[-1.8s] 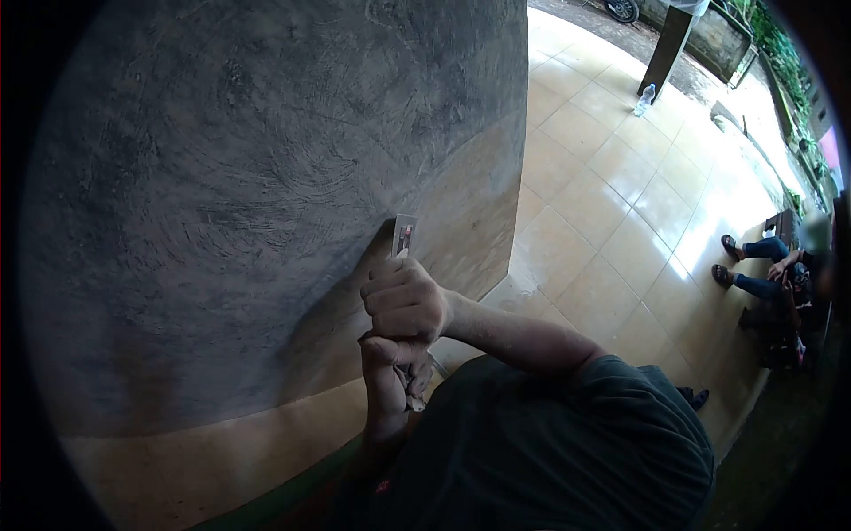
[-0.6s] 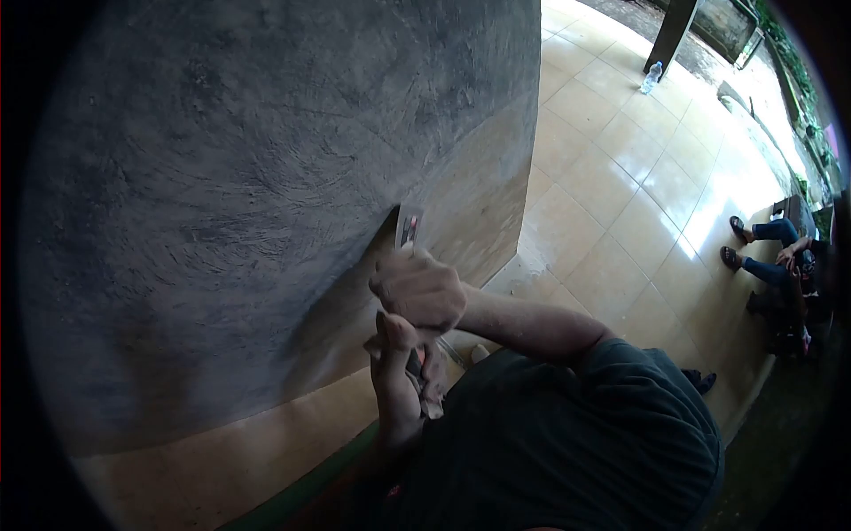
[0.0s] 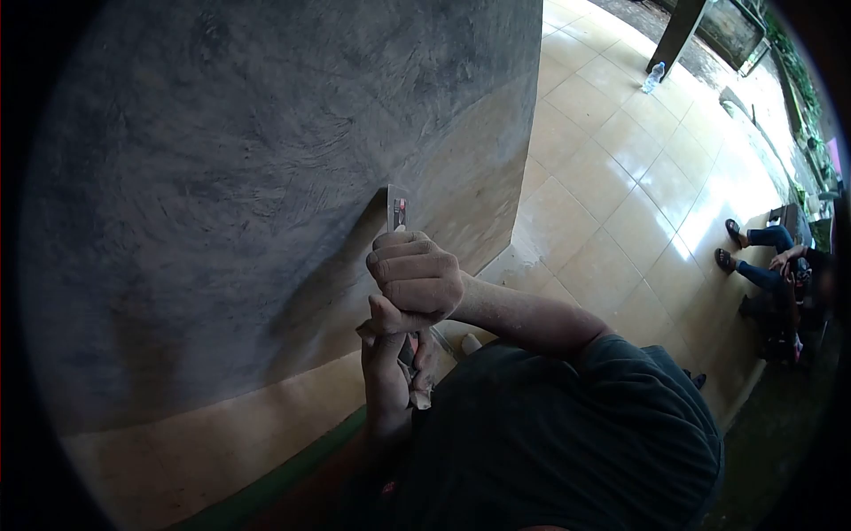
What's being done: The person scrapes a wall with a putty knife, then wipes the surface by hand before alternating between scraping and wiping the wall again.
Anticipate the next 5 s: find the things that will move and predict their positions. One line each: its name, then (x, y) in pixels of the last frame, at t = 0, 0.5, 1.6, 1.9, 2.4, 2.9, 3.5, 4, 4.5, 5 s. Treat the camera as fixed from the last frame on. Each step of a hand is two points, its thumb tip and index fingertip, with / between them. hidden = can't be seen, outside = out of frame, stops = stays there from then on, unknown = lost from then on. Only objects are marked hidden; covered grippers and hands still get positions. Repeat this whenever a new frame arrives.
putty knife with black and orange handle: (399, 236) (414, 262) (411, 235) (406, 226) (398, 221) (421, 192) (412, 211) (410, 196) (417, 196) (431, 177)
worn piece of sandpaper: (419, 396) (392, 320) (413, 384) (411, 395) (396, 386) (434, 377) (424, 385) (420, 390) (413, 388) (441, 374)
left hand: (386, 315)/(413, 337) (402, 304)/(422, 308) (382, 299)/(418, 328) (386, 306)/(414, 333) (371, 300)/(396, 346) (406, 281)/(430, 314) (394, 296)/(421, 343) (387, 296)/(419, 325) (389, 295)/(414, 321) (402, 273)/(429, 297)
right hand: (378, 298)/(406, 302) (414, 264)/(393, 280) (356, 315)/(395, 301) (373, 306)/(407, 281) (351, 306)/(393, 290) (394, 270)/(419, 253) (394, 304)/(417, 279) (373, 294)/(403, 268) (391, 282)/(412, 261) (404, 271)/(421, 245)

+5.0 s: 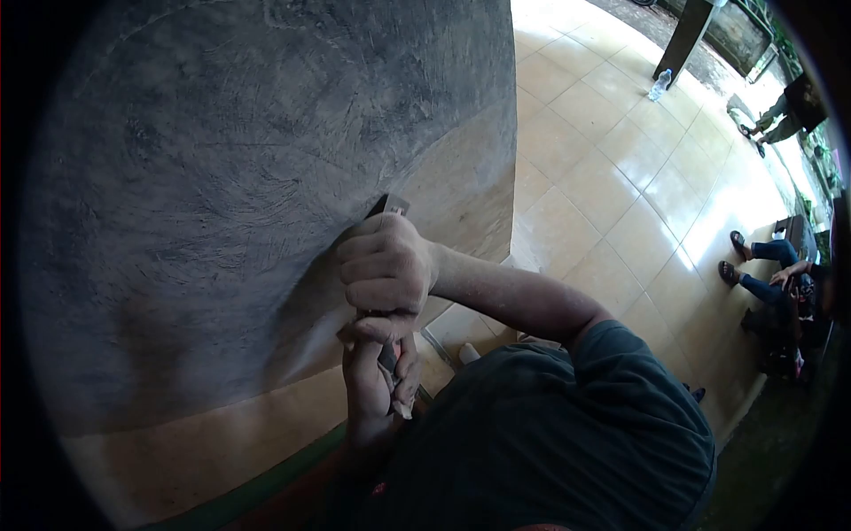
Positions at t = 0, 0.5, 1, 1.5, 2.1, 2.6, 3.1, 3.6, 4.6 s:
putty knife with black and orange handle: (395, 219) (393, 224) (372, 251) (398, 210) (390, 235) (413, 208) (387, 234) (394, 218) (384, 230)
worn piece of sandpaper: (402, 408) (400, 403) (398, 421) (396, 394) (402, 414) (409, 375) (400, 402) (412, 399) (409, 413)
left hand: (367, 313)/(395, 334) (372, 331)/(403, 365) (353, 345)/(398, 381) (371, 304)/(396, 316) (384, 330)/(410, 345) (376, 291)/(415, 336) (368, 318)/(405, 365) (372, 318)/(413, 362) (365, 326)/(408, 335)
right hand: (359, 319)/(383, 288) (358, 330)/(376, 296) (351, 358)/(369, 320) (359, 315)/(378, 283) (361, 337)/(385, 306) (368, 308)/(396, 277) (354, 344)/(381, 308) (356, 327)/(380, 293) (357, 346)/(377, 305)

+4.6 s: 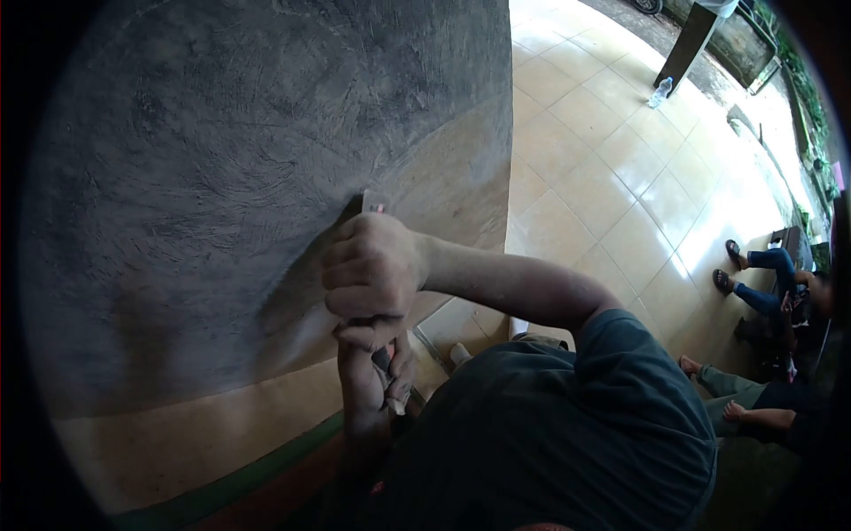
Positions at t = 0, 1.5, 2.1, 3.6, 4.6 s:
putty knife with black and orange handle: (376, 218) (410, 195) (485, 222) (563, 205) (469, 178)
worn piece of sandpaper: (395, 405) (429, 378) (468, 355) (575, 284) (550, 196)
left hand: (353, 314)/(397, 325) (385, 290)/(423, 310) (483, 291)/(481, 307) (576, 267)/(565, 255) (537, 169)/(520, 173)
right hand: (344, 333)/(366, 292) (385, 302)/(399, 267) (460, 270)/(487, 257) (603, 243)/(582, 228) (547, 175)/(556, 200)

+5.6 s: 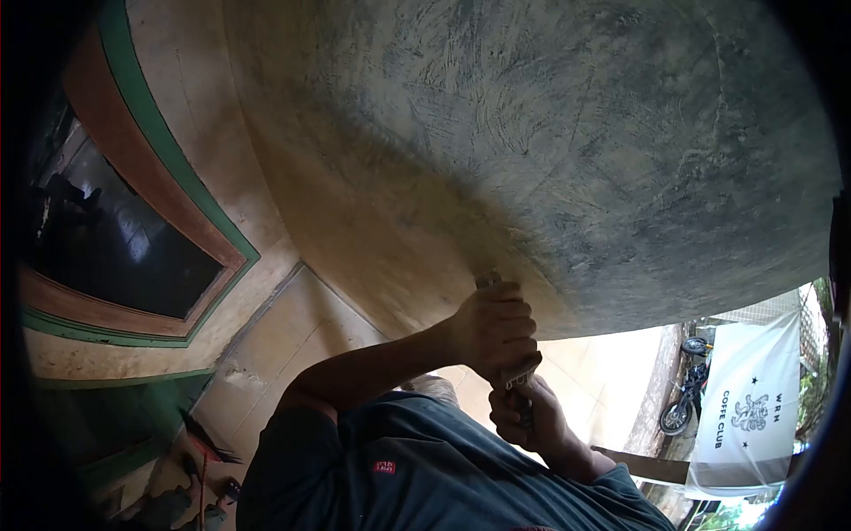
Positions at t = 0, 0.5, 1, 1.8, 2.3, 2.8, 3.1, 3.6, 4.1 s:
putty knife with black and orange handle: (497, 295) (488, 287) (461, 251) (478, 274) (485, 276) (444, 350) (420, 340) (442, 276) (434, 264)
worn piece of sandpaper: (519, 377) (510, 374) (486, 339) (490, 361) (496, 356) (412, 417) (372, 429) (413, 400) (407, 396)
left hand: (521, 362)/(519, 347) (510, 362)/(499, 349) (504, 322)/(479, 315) (512, 338)/(487, 330) (515, 333)/(502, 330) (407, 383)/(417, 373) (406, 402)/(409, 374) (418, 335)/(437, 350) (412, 328)/(412, 360)
right hand: (527, 366)/(508, 397) (509, 358)/(491, 394) (486, 329)/(468, 359) (496, 350)/(476, 379) (502, 345)/(482, 371) (426, 379)/(414, 365) (401, 375)/(396, 346) (373, 315)/(393, 304) (362, 303)/(384, 304)

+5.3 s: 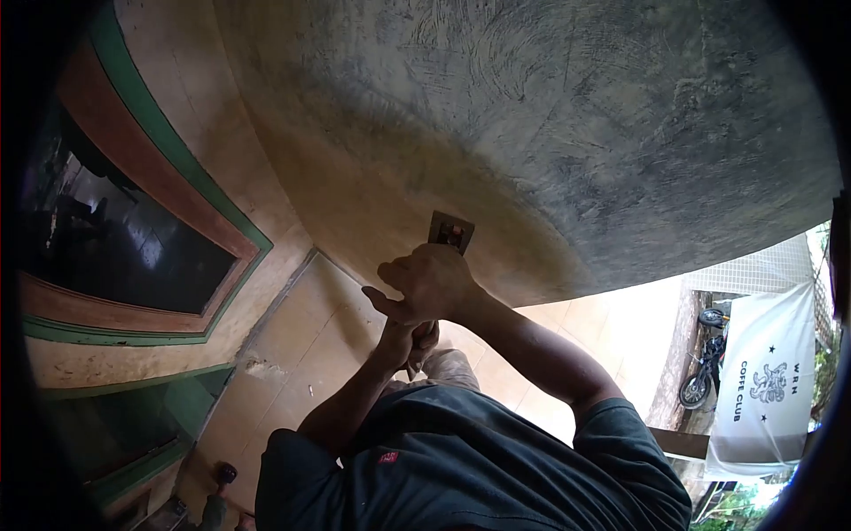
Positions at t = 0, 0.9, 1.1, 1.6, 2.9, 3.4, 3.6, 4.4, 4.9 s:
putty knife with black and orange handle: (447, 250) (441, 238) (438, 220) (456, 235) (439, 308) (487, 330) (482, 335) (387, 252) (394, 182)
worn piece of sandpaper: (414, 365) (425, 363) (415, 358) (411, 369) (445, 402) (385, 384) (398, 371) (377, 337) (414, 261)
left hand: (430, 300)/(421, 329) (427, 293)/(434, 330) (422, 275)/(428, 316) (430, 296)/(432, 318) (419, 327)/(456, 347) (397, 367)/(405, 385) (415, 354)/(414, 371) (406, 341)/(386, 312) (437, 248)/(426, 233)
right hand: (375, 294)/(400, 285) (367, 287)/(400, 277) (361, 270)/(396, 259) (370, 289)/(406, 281) (452, 341)/(461, 311) (470, 346)/(455, 349) (485, 361)/(473, 335) (405, 310)/(398, 289) (424, 249)/(412, 266)

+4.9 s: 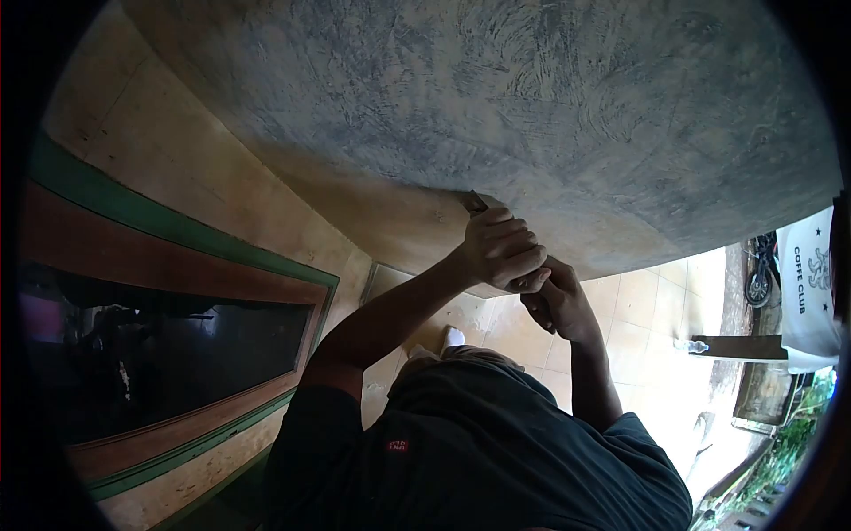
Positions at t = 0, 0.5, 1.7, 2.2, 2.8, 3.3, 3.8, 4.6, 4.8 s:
putty knife with black and orange handle: (484, 212) (485, 216) (506, 265) (521, 284) (491, 275) (483, 304) (482, 351) (586, 345) (609, 350)
worn piece of sandpaper: (529, 281) (524, 280) (507, 274) (464, 286) (449, 322) (419, 371) (389, 338) (466, 216) (350, 165)
left hand: (547, 264)/(530, 252) (529, 254)/(518, 257) (512, 253)/(498, 258) (407, 256)/(447, 250) (397, 271)/(444, 258) (424, 342)/(425, 332) (359, 290)/(392, 306) (504, 222)/(459, 189) (369, 156)/(327, 148)
right hand: (535, 268)/(526, 285) (530, 264)/(516, 277) (511, 281)/(502, 261) (512, 323)/(517, 317) (464, 323)/(486, 316) (435, 352)/(457, 343) (434, 369)/(453, 370) (559, 366)/(569, 369) (583, 371)/(591, 373)

